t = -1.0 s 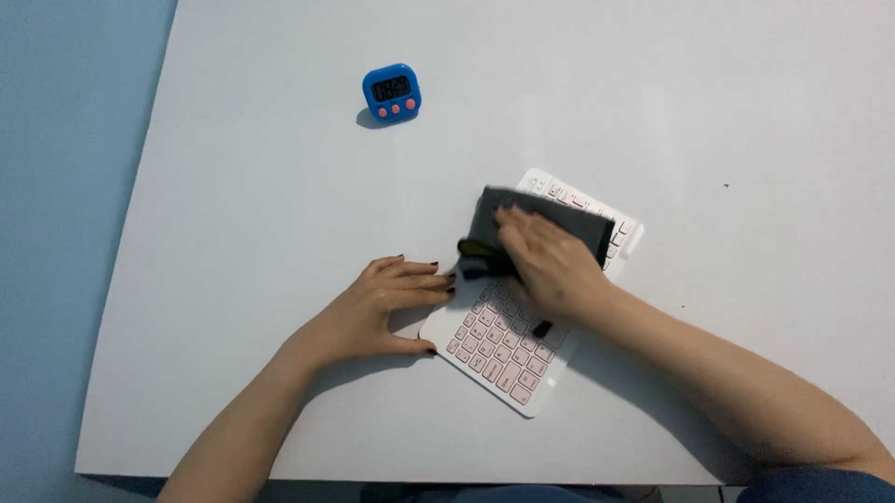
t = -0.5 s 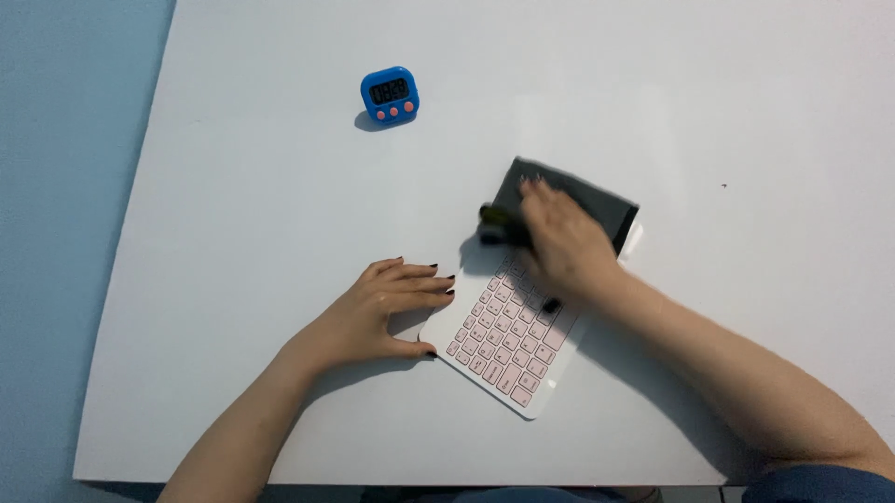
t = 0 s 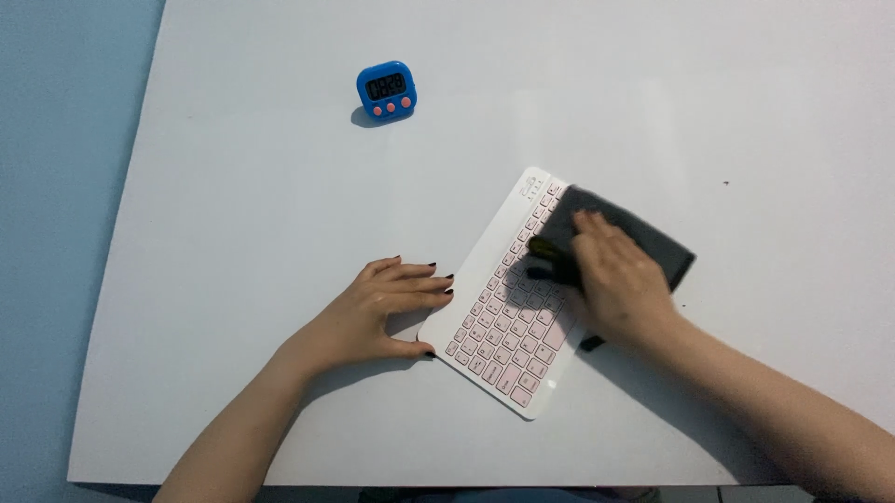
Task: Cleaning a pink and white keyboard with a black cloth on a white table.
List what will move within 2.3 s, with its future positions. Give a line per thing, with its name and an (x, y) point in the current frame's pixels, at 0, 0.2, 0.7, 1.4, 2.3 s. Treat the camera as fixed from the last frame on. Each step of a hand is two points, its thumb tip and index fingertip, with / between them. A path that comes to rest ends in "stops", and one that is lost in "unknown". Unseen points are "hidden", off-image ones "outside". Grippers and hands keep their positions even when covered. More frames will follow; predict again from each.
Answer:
black cleaning cloth: (611, 256) (574, 333) (583, 343) (633, 303) (586, 377)
right hand: (569, 301)/(572, 250) (556, 369)/(557, 336) (606, 396)/(565, 370) (641, 335)/(593, 286) (610, 431)/(573, 431)

